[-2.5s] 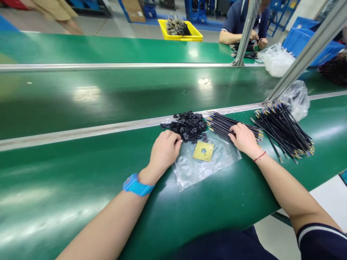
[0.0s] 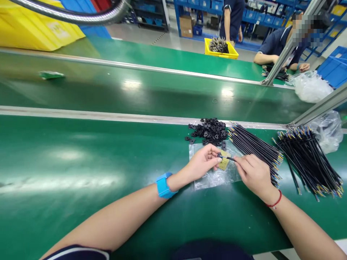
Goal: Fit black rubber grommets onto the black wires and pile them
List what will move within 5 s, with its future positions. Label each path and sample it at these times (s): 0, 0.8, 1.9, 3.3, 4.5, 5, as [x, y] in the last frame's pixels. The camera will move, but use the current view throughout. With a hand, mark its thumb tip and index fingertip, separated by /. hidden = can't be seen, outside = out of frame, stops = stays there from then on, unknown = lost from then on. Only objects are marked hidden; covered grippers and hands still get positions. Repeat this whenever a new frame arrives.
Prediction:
black wire with colored tips: [247, 165] [247, 170] [248, 175] [273, 146] stops
black rubber grommet: [220, 155] [222, 160] [228, 167] [258, 128] stops
black rubber grommet: hidden hidden hidden [213, 148] [222, 160] [223, 161]
left hand: [221, 160]/[218, 156] [224, 161]/[222, 158] [226, 170]/[227, 167] [213, 149]/[215, 145] [225, 162]/[222, 159] [225, 164]/[221, 159]
right hand: [237, 165]/[233, 160] [234, 167]/[230, 165] [230, 170]/[229, 176] [238, 164]/[230, 161] [234, 168]/[229, 164] [233, 166]/[228, 165]

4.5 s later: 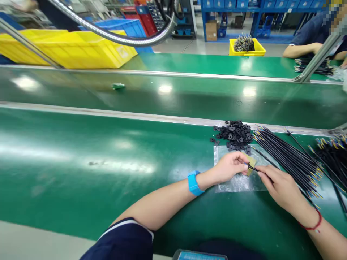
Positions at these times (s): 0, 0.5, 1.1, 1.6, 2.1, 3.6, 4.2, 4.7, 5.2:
black rubber grommet: [248, 165] [249, 166] [249, 171] [256, 169] [259, 167] hidden hidden hidden hidden
black wire with colored tips: hidden hidden hidden hidden hidden [279, 178] [279, 174] [270, 171] [265, 169]
black rubber grommet: hidden hidden hidden hidden hidden hidden [248, 151] [247, 155] [252, 157]
left hand: [252, 168]/[247, 163] [251, 170]/[247, 163] [249, 175]/[246, 170] [254, 174]/[250, 169] [250, 171]/[252, 162] [237, 128]/[239, 129] [251, 156]/[250, 149] [247, 158]/[247, 154] [256, 161]/[248, 153]
right hand: [260, 175]/[254, 170] [260, 173]/[254, 170] [254, 177]/[255, 185] [261, 175]/[257, 174] [270, 170]/[265, 173] [267, 172]/[255, 165] [269, 168]/[257, 162] [262, 166]/[253, 160] [258, 166]/[255, 162]

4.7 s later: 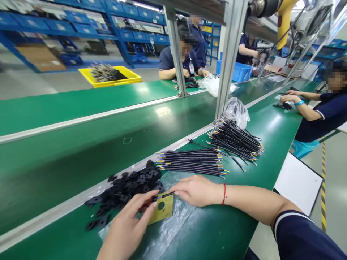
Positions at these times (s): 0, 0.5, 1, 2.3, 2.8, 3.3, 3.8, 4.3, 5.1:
black wire with colored tips: [187, 190] [182, 194] [189, 198] [194, 196] [236, 133] hidden hidden hidden hidden
black rubber grommet: [155, 199] [157, 200] [165, 206] [171, 205] hidden hidden hidden hidden hidden
black wire with colored tips: hidden hidden hidden hidden hidden hidden [209, 164] [214, 172] [207, 178]
black rubber grommet: hidden hidden hidden hidden hidden hidden [148, 193] [147, 195] [155, 197]
left hand: [154, 204]/[158, 195] [158, 202]/[154, 196] [166, 211]/[164, 209] [169, 211]/[171, 207] [140, 207]/[144, 201] [141, 209]/[145, 207] [146, 202]/[149, 195] [145, 201]/[150, 194] [153, 200]/[157, 192]
right hand: [174, 195]/[166, 196] [170, 200]/[169, 196] [172, 206]/[176, 207] [174, 206]/[184, 215] [230, 129]/[230, 124] [187, 173]/[186, 169] [192, 173]/[184, 170] [187, 191]/[182, 193] [182, 192]/[178, 192]

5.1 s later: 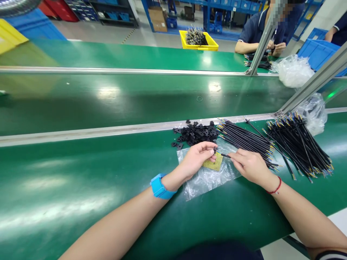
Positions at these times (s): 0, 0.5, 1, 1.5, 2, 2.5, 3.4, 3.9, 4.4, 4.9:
clear plastic bag of black parts: [312, 113] [312, 113] [312, 113] [312, 113] [312, 113] [312, 113] [342, 131] [332, 134] stops
black wire with colored tips: [245, 161] [242, 160] [242, 169] [244, 161] [247, 169] [302, 137] [338, 183] stops
black rubber grommet: [215, 150] [219, 154] [223, 164] [226, 155] [227, 164] hidden hidden hidden hidden hidden
left hand: [215, 151]/[216, 147] [220, 156]/[217, 154] [223, 166]/[222, 165] [225, 161]/[222, 155] [225, 167]/[226, 164] [214, 154]/[217, 146] [213, 156]/[217, 150] [208, 141]/[207, 137] [191, 134]/[193, 135] [201, 136]/[204, 137]
right hand: [233, 159]/[228, 157] [230, 160]/[226, 158] [229, 166]/[228, 172] [229, 159]/[226, 162] [228, 166]/[236, 179] [294, 127]/[296, 124] outside [319, 133]/[322, 124] [232, 145]/[233, 143] [233, 153]/[227, 149]

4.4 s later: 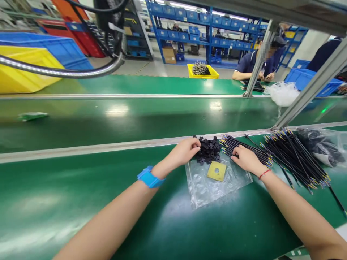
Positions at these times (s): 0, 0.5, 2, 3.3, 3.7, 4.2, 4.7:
black wire with colored tips: hidden [248, 171] [248, 174] [249, 182] [299, 149] hidden hidden
black rubber grommet: hidden hidden [225, 165] [231, 176] hidden hidden hidden
left hand: [198, 147]/[199, 147] [206, 148]/[208, 149] [226, 168]/[223, 167] [229, 178]/[232, 178] [207, 149]/[204, 140] [202, 150]/[200, 148] [199, 149]/[201, 150]
right hand: [233, 156]/[234, 154] [234, 163]/[229, 160] [233, 172]/[230, 173] [231, 176]/[234, 190] [287, 142]/[286, 139] [283, 146]/[284, 146] [252, 141]/[253, 139]

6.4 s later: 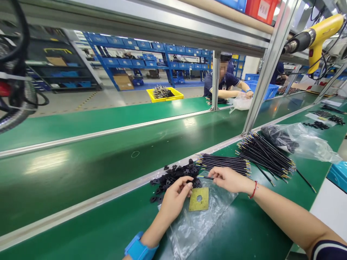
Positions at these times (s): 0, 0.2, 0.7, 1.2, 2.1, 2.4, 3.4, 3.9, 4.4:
black wire with colored tips: [225, 181] [222, 186] [229, 188] [229, 187] [226, 192] [229, 193] hidden hidden hidden
black rubber grommet: [192, 181] [190, 182] [186, 179] [196, 183] [202, 189] [203, 193] hidden hidden hidden
left hand: [191, 183]/[193, 180] [189, 181]/[190, 178] [188, 181]/[189, 175] [195, 187]/[196, 180] [202, 194]/[202, 186] [203, 195]/[203, 195] [219, 199]/[219, 198] unknown
right hand: [215, 180]/[208, 179] [214, 186]/[206, 186] [218, 190]/[211, 191] [216, 187]/[212, 190] [212, 193]/[207, 192] [212, 195]/[213, 199] unknown

